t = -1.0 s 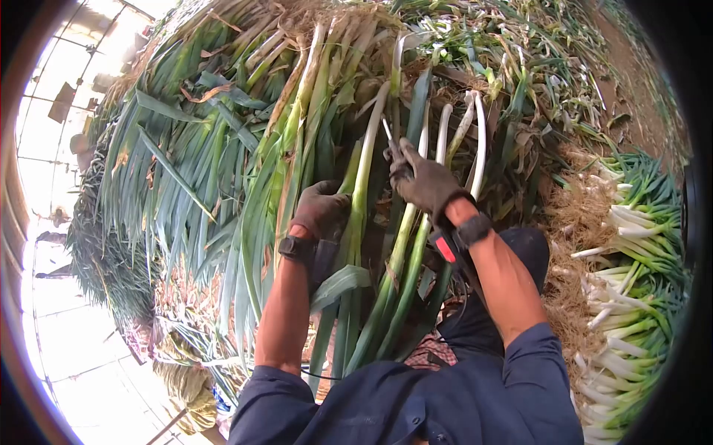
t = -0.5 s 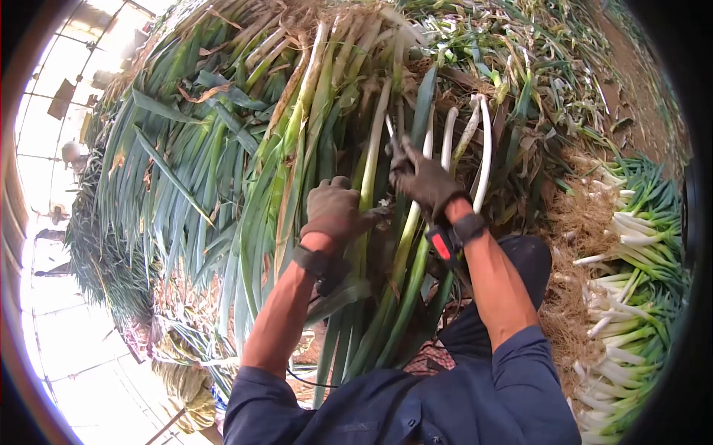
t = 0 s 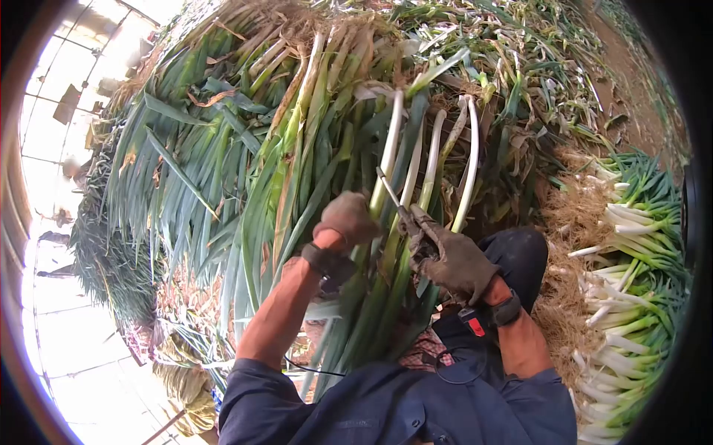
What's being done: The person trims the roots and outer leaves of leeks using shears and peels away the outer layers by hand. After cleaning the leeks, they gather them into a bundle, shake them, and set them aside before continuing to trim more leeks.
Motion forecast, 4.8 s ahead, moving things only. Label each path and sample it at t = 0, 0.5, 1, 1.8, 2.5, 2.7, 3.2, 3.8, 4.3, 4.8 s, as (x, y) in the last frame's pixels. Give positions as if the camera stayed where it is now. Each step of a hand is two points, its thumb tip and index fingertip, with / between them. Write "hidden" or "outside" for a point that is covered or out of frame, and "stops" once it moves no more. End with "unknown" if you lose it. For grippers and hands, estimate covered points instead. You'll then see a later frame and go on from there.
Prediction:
metal-tipped trimming tool: (404, 214) (418, 189) (406, 189) (419, 199) (335, 156) (307, 175) (318, 89) (309, 153) (390, 180) (383, 167)
long leek with slender white stem: (371, 217) (385, 232) stops
thick leek with broad green leaves: (290, 141) (290, 141) (290, 141) (284, 148) (278, 155) (279, 157) (280, 158) (260, 153) (319, 185) (335, 189)
loose blue-green leek leaf: hidden hidden hidden (390, 79) (440, 87) stops
long peeled leaf with pale end: hidden hidden hidden hidden hidden hidden hidden hidden (256, 130) (288, 126)
left hand: (376, 232)/(366, 222) (381, 165)/(368, 161) (373, 160)/(359, 160) (324, 17)/(328, 3) (281, 156)/(275, 154) (288, 157)/(275, 159) (292, 155)/(278, 158) (270, 152)/(267, 157) (332, 194)/(329, 190) (318, 170)/(299, 153)
right hand: (417, 256)/(419, 207) (422, 224)/(429, 182) (415, 229)/(420, 180) (415, 217)/(426, 174) (342, 193)/(345, 156) (322, 195)/(323, 159) (320, 104)/(325, 79) (326, 177)/(318, 138) (405, 223)/(397, 175) (388, 199)/(392, 156)

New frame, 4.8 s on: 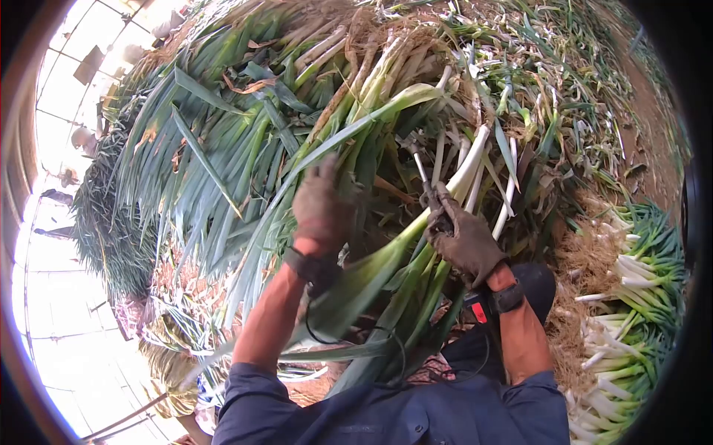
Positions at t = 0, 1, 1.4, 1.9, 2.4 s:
metal-tipped trimming tool: (431, 197) (416, 186) (400, 133) (405, 96) (411, 113)
leek with ragged yellowish sheath: (352, 139) (352, 139) (351, 149) (349, 148) (350, 158)
long peeled leaf with pale end: (340, 136) (384, 30) (400, 18) stops
left hand: (364, 189)/(345, 165) (338, 53)/(341, 48) (357, 169)/(345, 158) (350, 166)/(340, 157) (348, 178)/(343, 167)
right hand: (432, 230)/(441, 186) (414, 227)/(423, 183) (400, 162)/(409, 129) (400, 115)/(410, 92) (407, 135)/(420, 108)

